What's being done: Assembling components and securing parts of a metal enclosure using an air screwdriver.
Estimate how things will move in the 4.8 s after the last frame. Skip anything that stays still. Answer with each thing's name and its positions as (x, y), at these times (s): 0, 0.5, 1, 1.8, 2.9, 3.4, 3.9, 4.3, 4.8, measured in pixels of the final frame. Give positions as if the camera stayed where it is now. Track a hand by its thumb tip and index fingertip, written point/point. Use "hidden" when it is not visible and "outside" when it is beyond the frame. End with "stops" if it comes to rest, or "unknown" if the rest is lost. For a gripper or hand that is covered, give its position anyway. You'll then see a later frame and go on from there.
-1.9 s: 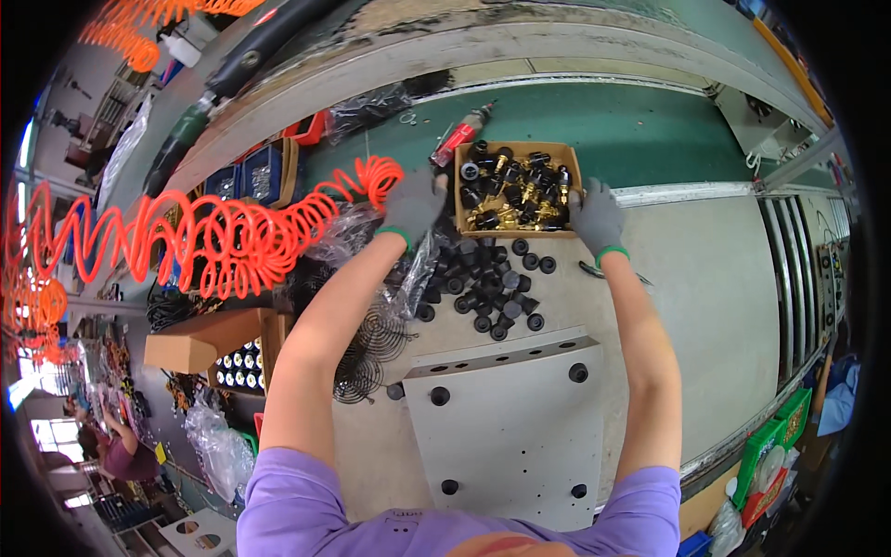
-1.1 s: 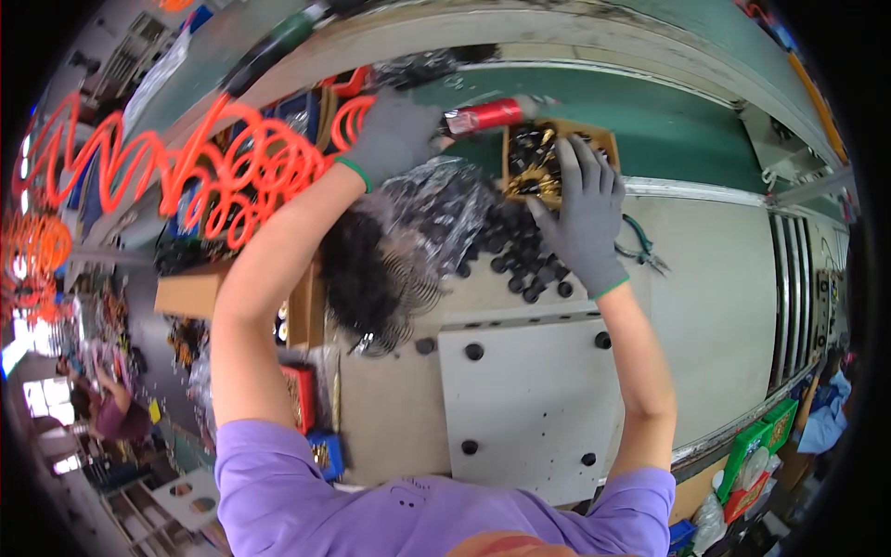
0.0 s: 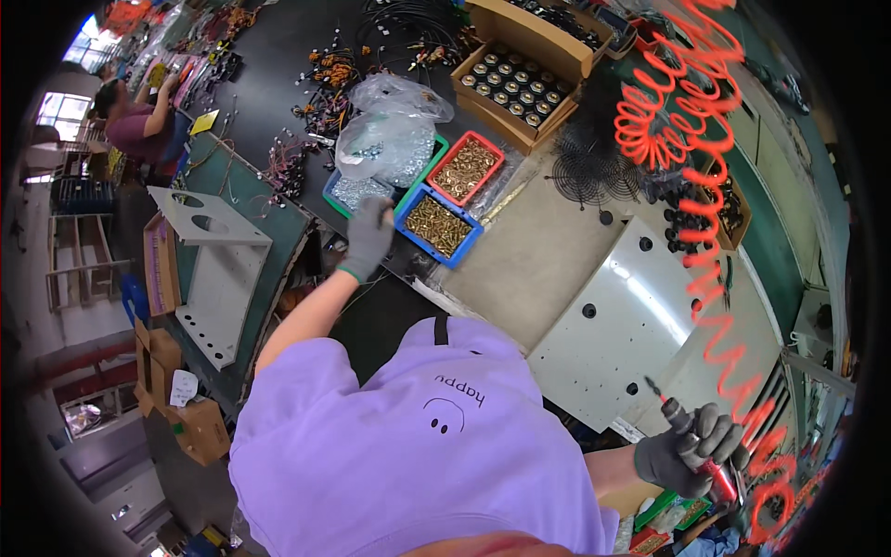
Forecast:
red air screwdriver: (707, 460) (687, 534) (668, 521) (658, 510) (635, 483) (634, 479) (646, 432) (647, 435) (607, 466)
handful of brass screws: hidden hidden hidden (432, 218) (611, 407) (615, 412) hidden hidden hidden
left hand: (394, 214)/(394, 206) (434, 244)/(446, 222) (435, 236)/(440, 225) (432, 206)/(438, 211) (616, 397)/(613, 407) (620, 400)/(622, 408) (618, 385)/(628, 377) (620, 387)/(628, 384) (589, 417)/(597, 414)
right hand: (706, 479)/(746, 462) (676, 540)/(701, 539) (661, 502)/(696, 474) (664, 497)/(689, 490) (638, 467)/(653, 458) (639, 457)/(656, 456) (643, 402)/(648, 402) (644, 407)/(651, 409) (613, 437)/(621, 439)

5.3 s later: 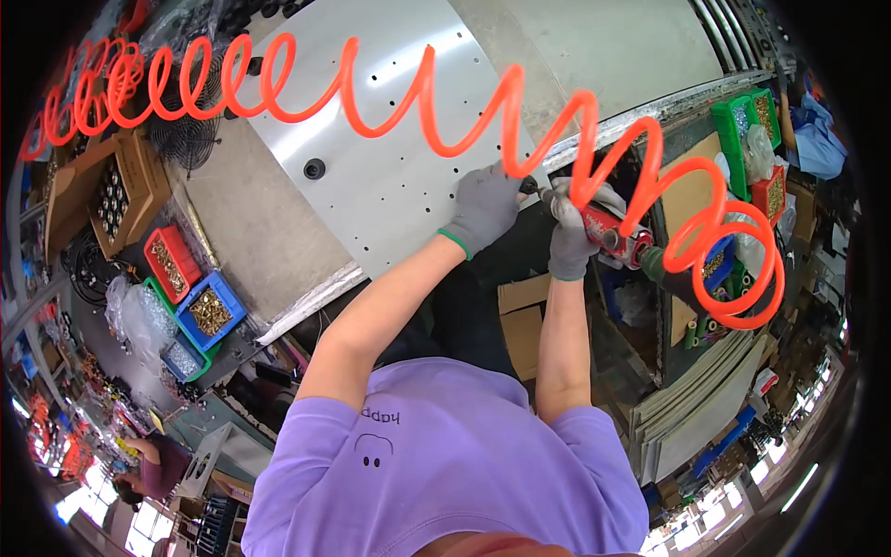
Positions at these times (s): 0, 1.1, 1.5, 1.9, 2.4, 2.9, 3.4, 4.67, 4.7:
red air screwdriver: (610, 231) (526, 271) (460, 249) (417, 230) (363, 175) (351, 164) (434, 315) (454, 302) (453, 299)
handful of brass screws: hidden (413, 217) (368, 224) (332, 212) hidden hidden hidden hidden hidden
left hand: (516, 191)/(519, 174) (396, 203)/(417, 212) (350, 208)/(370, 211) (313, 206)/(337, 195) (339, 188)/(345, 177) (335, 177)/(327, 159) (392, 270)/(396, 251) (344, 263)/(359, 263) (350, 273)/(361, 271)
right hand: (559, 200)/(577, 182) (484, 259)/(501, 215) (425, 241)/(437, 197) (378, 220)/(393, 175) (315, 174)/(317, 157) (307, 177)/(310, 150) (389, 293)/(399, 274) (402, 280)/(413, 265) (403, 282)/(414, 264)

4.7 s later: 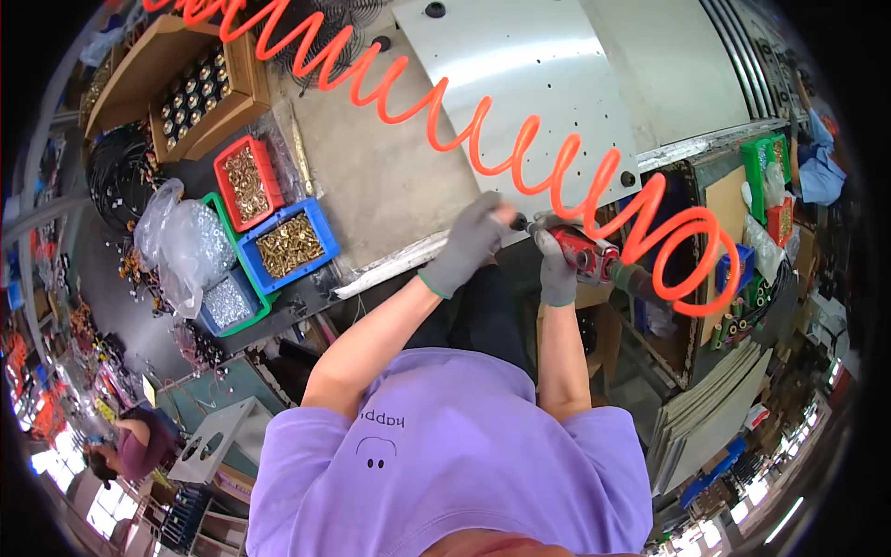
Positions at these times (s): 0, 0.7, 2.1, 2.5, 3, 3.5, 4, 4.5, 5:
red air screwdriver: (585, 253) (628, 160) (684, 19) (687, 17) (683, 11) (686, 15) outside outside outside
handful of brass screws: hidden hidden (572, 33) (571, 19) (564, 17) (574, 13) hidden hidden hidden
left hand: (509, 211)/(511, 215) (629, 167)/(609, 142) (553, 20)/(572, 29) (555, 10)/(571, 13) (553, 14)/(567, 12) (559, 6)/(578, 10) (565, 8)/(556, 4) (561, 22)/(554, 11) (553, 8)/outside
right hand: (538, 236)/(553, 220) (584, 163)/(570, 143) (652, 9)/outside (656, 6)/outside (652, 1)/outside (658, 4)/outside outside outside outside

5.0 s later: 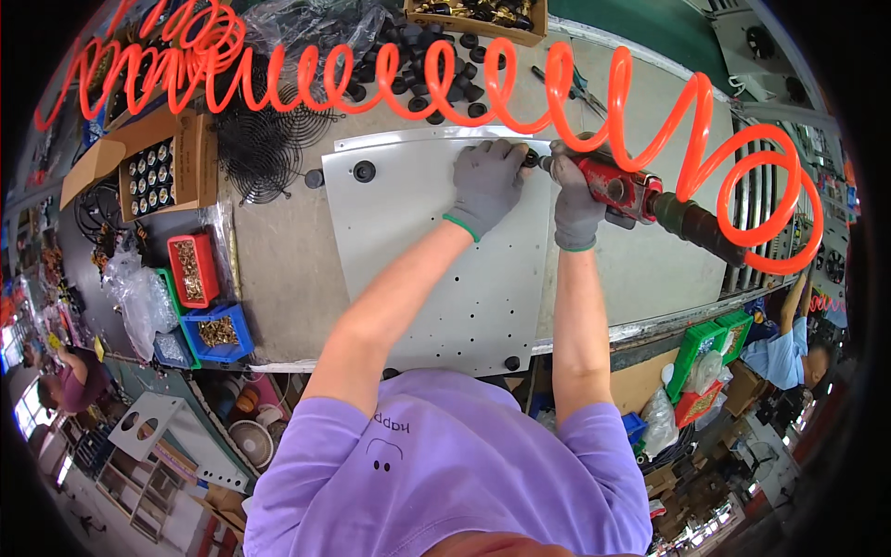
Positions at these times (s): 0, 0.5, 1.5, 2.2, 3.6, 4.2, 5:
red air screwdriver: (618, 188) (609, 180) (477, 250) (421, 188) (390, 171) (133, 320) (139, 261)
grey metal enclosure: (443, 251) (443, 251) (443, 251) (443, 251) (443, 251) (443, 251) (431, 283)
left hand: (521, 170)/(520, 153) (481, 180)/(489, 173) (371, 198)/(390, 191) (376, 186)/(369, 166) (362, 189)/(343, 155) (165, 310)/(155, 296) (168, 269)/(163, 254)
right hand: (555, 156)/(569, 146) (558, 154)/(564, 141) (423, 224)/(455, 179) (366, 182)/(367, 166) (348, 175)/(347, 150) (416, 288)/(438, 249) (515, 373)/(522, 351)

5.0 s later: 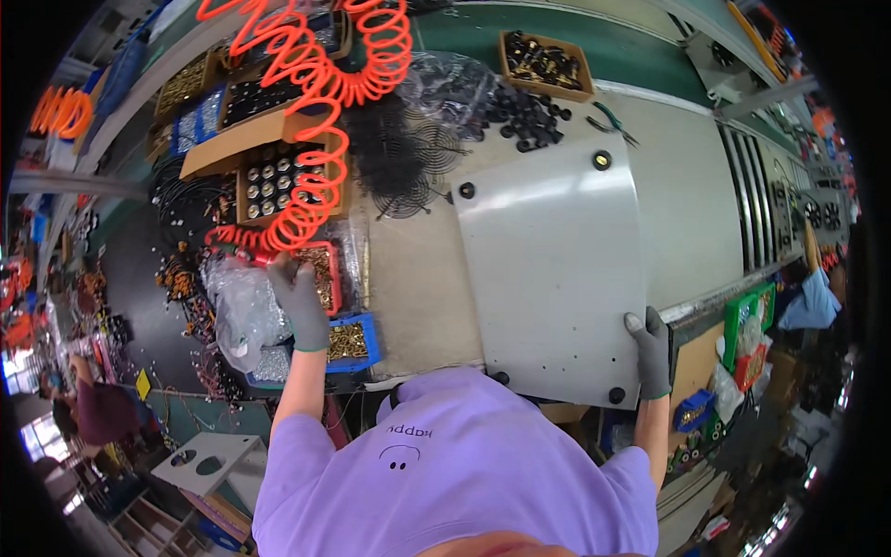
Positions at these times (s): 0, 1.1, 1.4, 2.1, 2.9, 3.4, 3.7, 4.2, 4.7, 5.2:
grey metal enclosure: (554, 272) (588, 342) (566, 299) (552, 302) (557, 269) (549, 262) (556, 265) stops
black cylindrical component with metal end: hidden hidden hidden hidden hidden hidden hidden hidden (341, 262) (475, 322)
left hand: (306, 264)/(297, 252) (477, 217)/(469, 203) (449, 295)/(427, 244) (442, 334)/(434, 326) (425, 294)/(430, 292) (431, 321)/(430, 320) (270, 228)/(270, 222) (295, 169)/(281, 163) (349, 267)/(332, 245) (466, 341)/(466, 318)
right hand: (631, 320)/(628, 310) (625, 418)/(624, 407) (592, 369)/(584, 364) (613, 382)/(615, 377) (642, 324)/(644, 311) (522, 340)/(520, 328) (457, 315)/(462, 304) (485, 337)/(489, 330) (408, 298)/(408, 279) (495, 319)/(471, 299)

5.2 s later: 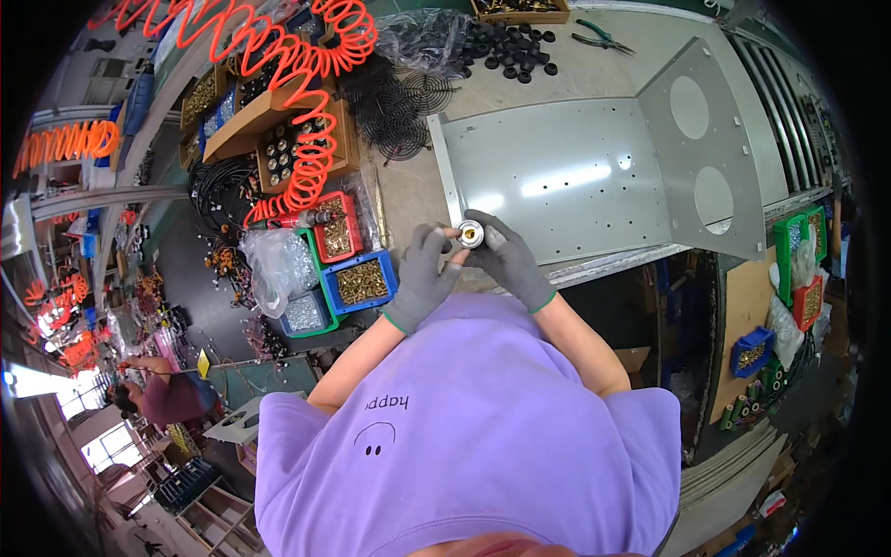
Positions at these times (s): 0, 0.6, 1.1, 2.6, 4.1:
black cylindrical component with metal end: (469, 234) (441, 272) (438, 288) (440, 284) (449, 274)
left hand: (461, 253)/(455, 228) (442, 281)/(445, 274) (444, 297)/(430, 288) (432, 288)/(435, 300) (443, 281)/(445, 287)
right hand: (489, 229)/(467, 215) (453, 273)/(457, 266) (450, 282)/(453, 285) (455, 290)/(453, 266) (457, 285)/(457, 258)

